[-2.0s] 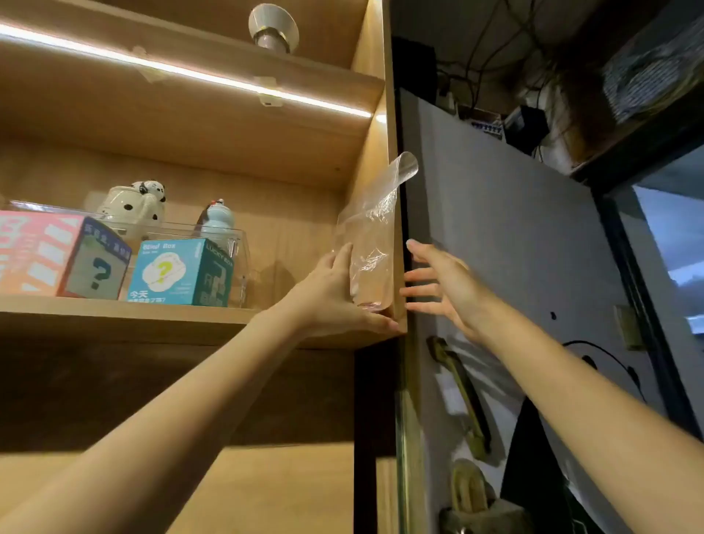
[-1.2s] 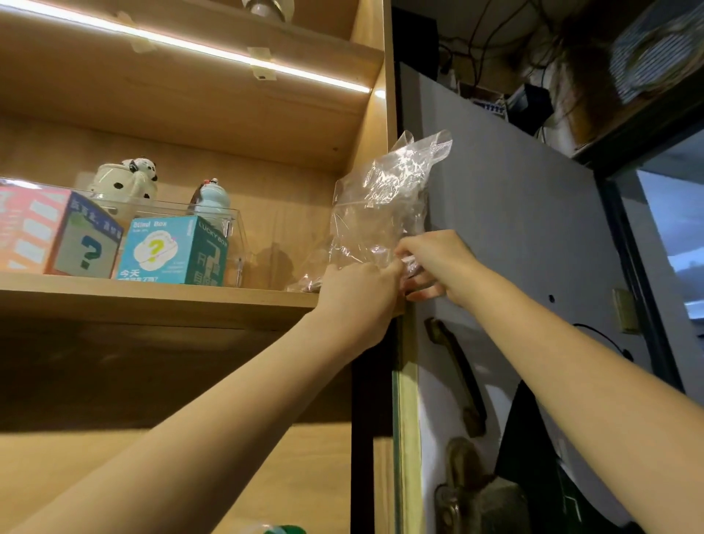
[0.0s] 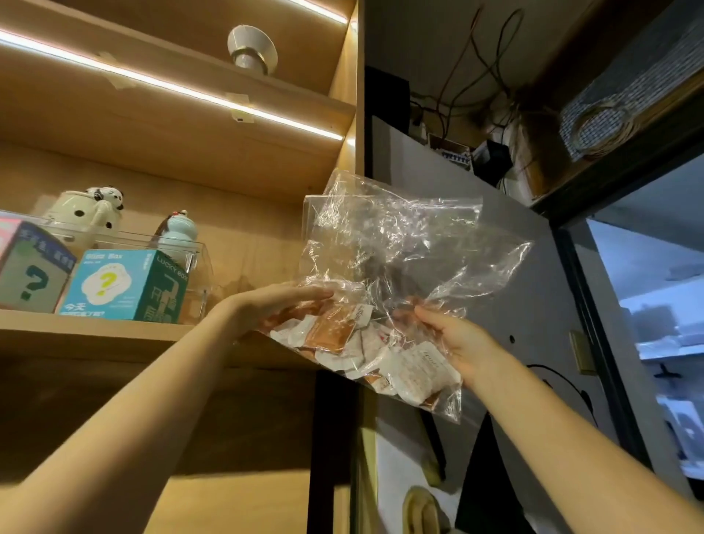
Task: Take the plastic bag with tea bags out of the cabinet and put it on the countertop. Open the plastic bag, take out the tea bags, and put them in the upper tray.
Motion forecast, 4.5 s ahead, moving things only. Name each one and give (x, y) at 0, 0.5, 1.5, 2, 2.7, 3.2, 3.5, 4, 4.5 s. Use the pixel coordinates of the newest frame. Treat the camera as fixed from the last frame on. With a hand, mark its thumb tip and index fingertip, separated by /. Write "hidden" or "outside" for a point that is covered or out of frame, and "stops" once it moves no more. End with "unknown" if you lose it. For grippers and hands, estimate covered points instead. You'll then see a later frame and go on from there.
clear plastic bag: (391, 297) (386, 302) outside hidden hidden hidden hidden hidden hidden
bunch of orange and white tea bags: (363, 347) (369, 362) hidden hidden hidden hidden hidden hidden hidden
left hand: (338, 298)/(327, 310) (349, 303)/(317, 278) unknown
right hand: (405, 315)/(395, 310) (414, 323)/(405, 313) outside unknown

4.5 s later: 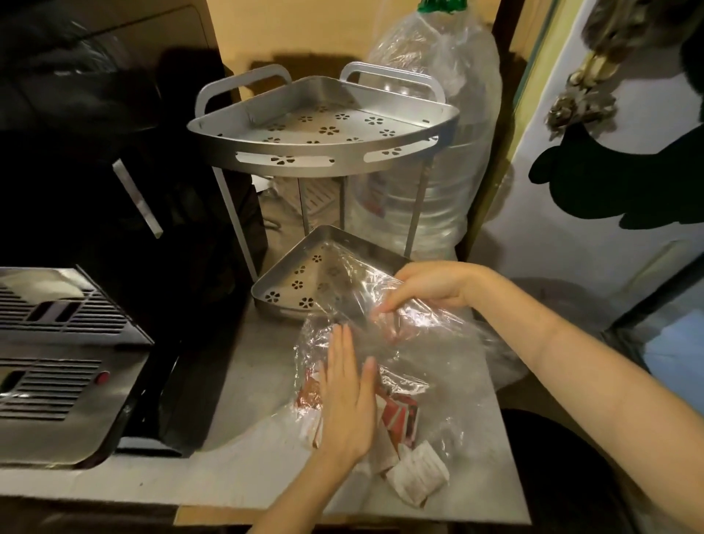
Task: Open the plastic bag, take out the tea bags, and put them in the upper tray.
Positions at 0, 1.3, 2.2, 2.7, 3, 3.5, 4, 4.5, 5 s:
clear plastic bag: (385, 385) (367, 408) (384, 413) (384, 413) (384, 412) (383, 410) (378, 403) stops
clear plastic bag of red tea bags: (391, 402) (351, 413) (332, 394) stops
bunch of orange and white tea bags: (368, 429) (297, 395) (318, 388) stops
left hand: (370, 360)/(346, 321) (379, 383)/(367, 343) (403, 351)/(391, 318) (405, 350)/(391, 318) (401, 352)/(391, 319) (400, 353)/(393, 328) (448, 438)/(443, 390) (439, 437)/(439, 394) (435, 414)/(438, 390)
right hand: (374, 311)/(388, 319) (424, 361)/(443, 336) (414, 326)/(407, 306) (417, 317)/(414, 313) (441, 313)/(440, 306) (493, 308)/(484, 321) (437, 362)/(466, 342) (495, 391)/(491, 385) (520, 391)/(536, 356)

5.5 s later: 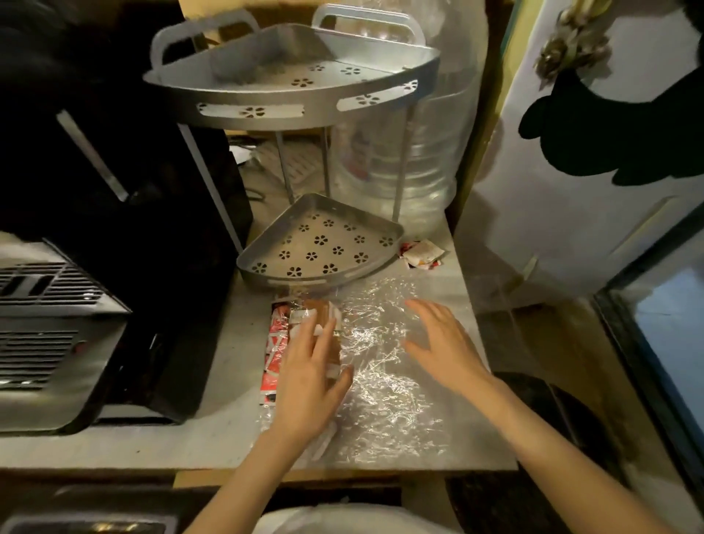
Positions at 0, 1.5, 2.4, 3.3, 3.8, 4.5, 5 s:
clear plastic bag: (368, 369) (353, 383) (381, 310) outside outside (294, 14) outside
bunch of orange and white tea bags: (313, 347) (335, 336) (381, 242) hidden outside outside (297, 26)
left hand: (357, 362)/(335, 311) (299, 373)/(292, 348) (346, 252)/(351, 248) unknown
right hand: (399, 335)/(403, 293) (348, 315)/(353, 306) (404, 252)/(393, 232) unknown

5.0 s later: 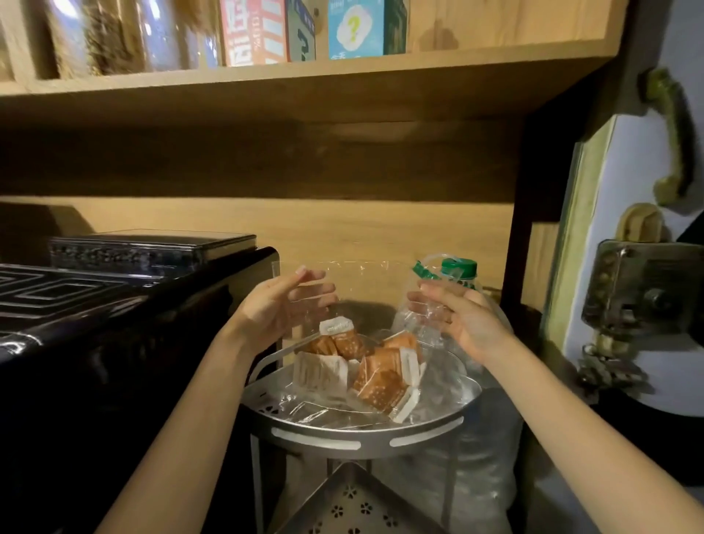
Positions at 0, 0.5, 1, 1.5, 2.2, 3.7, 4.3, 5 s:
clear plastic bag: (365, 341) (363, 323) (361, 324) (371, 266) (376, 281) (440, 359) outside outside
bunch of orange and white tea bags: (363, 372) (360, 382) (355, 377) (347, 332) (351, 387) (342, 403) stops
left hand: (311, 270)/(326, 279) (304, 259)/(311, 258) (309, 314)/(313, 313) (298, 247)/(305, 243) (320, 327)/(321, 321) (332, 264)/(327, 249) (362, 499)/outside outside
right hand: (425, 293)/(417, 284) (424, 299)/(415, 292) (434, 358)/(421, 339) (448, 276)/(433, 275) (451, 286)/(435, 285) (552, 259)/(521, 256) (573, 516)/(537, 509) outside

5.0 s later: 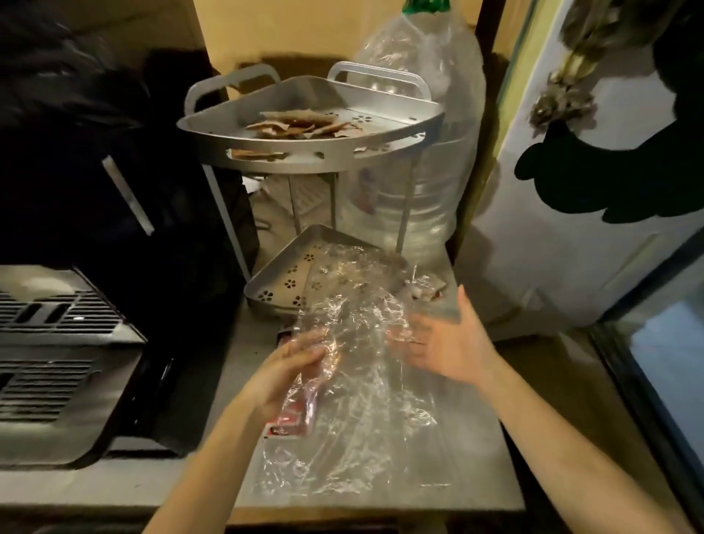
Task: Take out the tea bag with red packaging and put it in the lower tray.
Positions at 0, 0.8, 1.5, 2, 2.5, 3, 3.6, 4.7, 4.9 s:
clear plastic bag: (357, 347) (267, 394) (280, 403) (267, 404) stops
clear plastic bag of red tea bags: (336, 402) (336, 402) (336, 402) (336, 402) (345, 392) (387, 363) (371, 345) (357, 390) (352, 390)
left hand: (327, 359)/(332, 337) (283, 375)/(263, 340) (290, 370)/(268, 343) (350, 389)/(320, 346) (342, 389)/(316, 345) (333, 393)/(314, 355) (310, 328)/(337, 329) (371, 345)/(363, 317) (387, 344)/(372, 311)
right hand: (448, 285)/(395, 318) (302, 372)/(312, 347) (351, 377)/(341, 351) (403, 373)/(434, 345) (397, 362)/(395, 362) (400, 300)/(389, 296) (428, 260)/(397, 252) (411, 338)/(413, 302) (395, 323)/(390, 290)

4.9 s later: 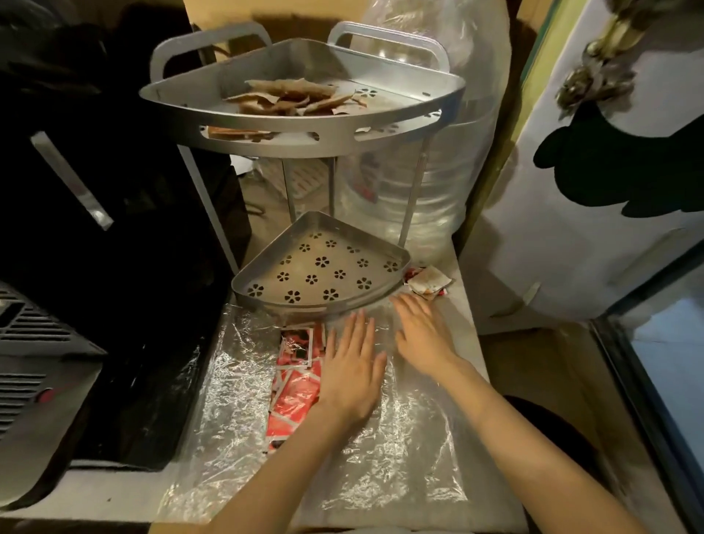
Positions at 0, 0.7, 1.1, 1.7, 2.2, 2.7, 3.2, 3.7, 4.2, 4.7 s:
clear plastic bag of red tea bags: (347, 396) (343, 398) (346, 395) (352, 400) (353, 401) (356, 405) (363, 405) (354, 397) (328, 393) (333, 385)
left hand: (386, 351)/(371, 311) (389, 355)/(372, 317) (390, 356)/(371, 317) (400, 364)/(379, 318) (428, 429)/(418, 385) (423, 444)/(416, 394) (426, 446)/(421, 395) (416, 415)/(420, 398) (310, 403)/(268, 372) (311, 412)/(278, 386)
right hand: (395, 324)/(391, 288) (393, 319)/(388, 307) (410, 316)/(414, 316) (474, 317)/(473, 321) (464, 326)/(478, 317) (448, 401)/(444, 411) (525, 383)/(527, 387) (466, 352)/(465, 325) (315, 350)/(312, 320) (305, 374)/(312, 328)

